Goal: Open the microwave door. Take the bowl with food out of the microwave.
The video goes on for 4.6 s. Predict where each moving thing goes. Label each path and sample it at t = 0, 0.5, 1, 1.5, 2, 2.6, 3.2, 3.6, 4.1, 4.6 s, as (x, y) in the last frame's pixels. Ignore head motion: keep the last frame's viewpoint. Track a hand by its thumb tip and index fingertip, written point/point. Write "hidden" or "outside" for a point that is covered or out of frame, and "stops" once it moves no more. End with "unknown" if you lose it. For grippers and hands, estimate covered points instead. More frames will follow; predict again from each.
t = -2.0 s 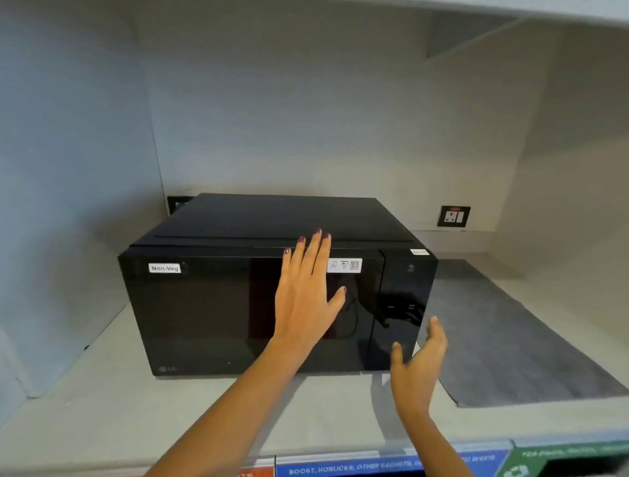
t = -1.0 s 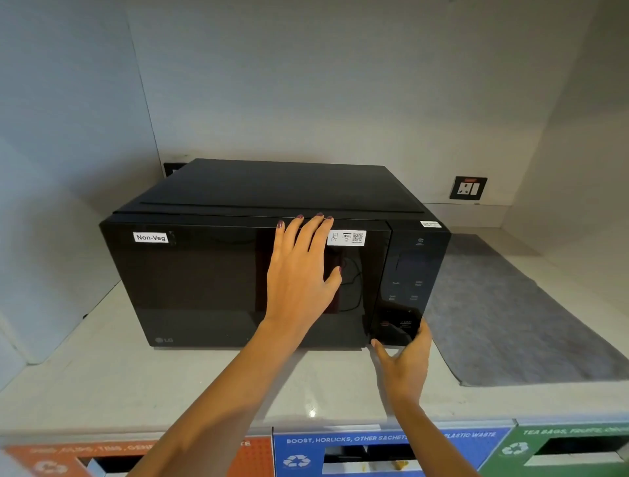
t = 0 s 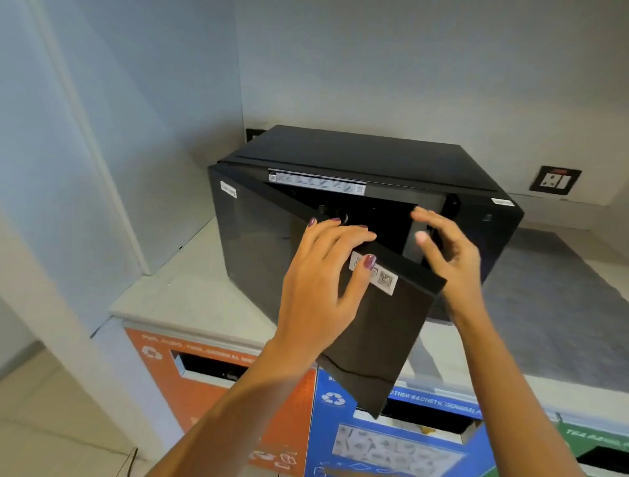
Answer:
black microwave door: (305, 283) (239, 330) (178, 308) (180, 263) stops
glass bowl with yellow food: hidden (322, 222) (322, 222) (322, 222) (322, 222) (322, 222) (322, 222) (324, 221) (326, 224) (357, 262)
left hand: (369, 252)/(371, 235) (225, 278)/(230, 286) (72, 322)/(85, 243) (112, 290)/(11, 222) (222, 283)/(187, 236) (304, 257)/(292, 237) (317, 236)/(301, 207) (322, 235)/(310, 207) (323, 240)/(308, 210) (357, 287)/(335, 251)
right hand: (417, 234)/(416, 214) (216, 236)/(199, 202) (108, 255)/(93, 222) (101, 262)/(92, 208) (247, 262)/(257, 229) (344, 260)/(359, 237) (334, 241)/(348, 218) (330, 237)/(340, 215) (332, 242)/(345, 220) (358, 297)/(378, 263)

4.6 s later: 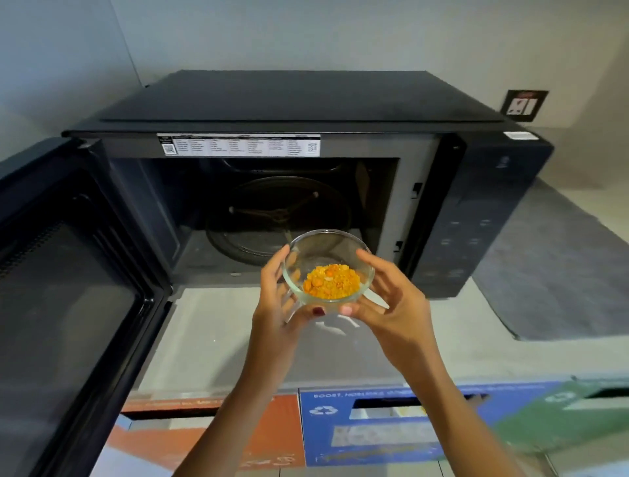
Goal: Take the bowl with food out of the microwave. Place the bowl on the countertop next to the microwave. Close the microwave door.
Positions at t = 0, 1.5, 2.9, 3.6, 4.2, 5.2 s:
black microwave door: (59, 325) (59, 325) (59, 325) (59, 325) (72, 385) (266, 305)
glass bowl with yellow food: (329, 269) (570, 245) stops
left hand: (335, 302)/(292, 246) (563, 265)/(532, 222) (516, 250)/(535, 245) outside unknown
right hand: (337, 311)/(356, 253) (576, 272)/(608, 243) (593, 282)/(574, 257) outside outside (280, 344)/(218, 261)

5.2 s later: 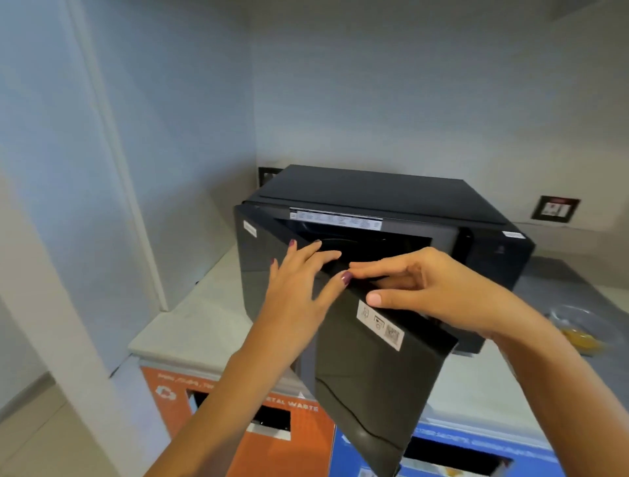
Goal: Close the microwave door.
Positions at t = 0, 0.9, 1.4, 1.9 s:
black microwave door: (324, 329) (329, 281) (327, 277) (332, 275)
left hand: (346, 269)/(342, 245) (367, 260)/(374, 220) (372, 242)/(368, 215) (370, 236)/(367, 217)
right hand: (367, 300)/(344, 267) (422, 261)/(416, 228) (422, 247)/(425, 214) (422, 248)/(423, 221)

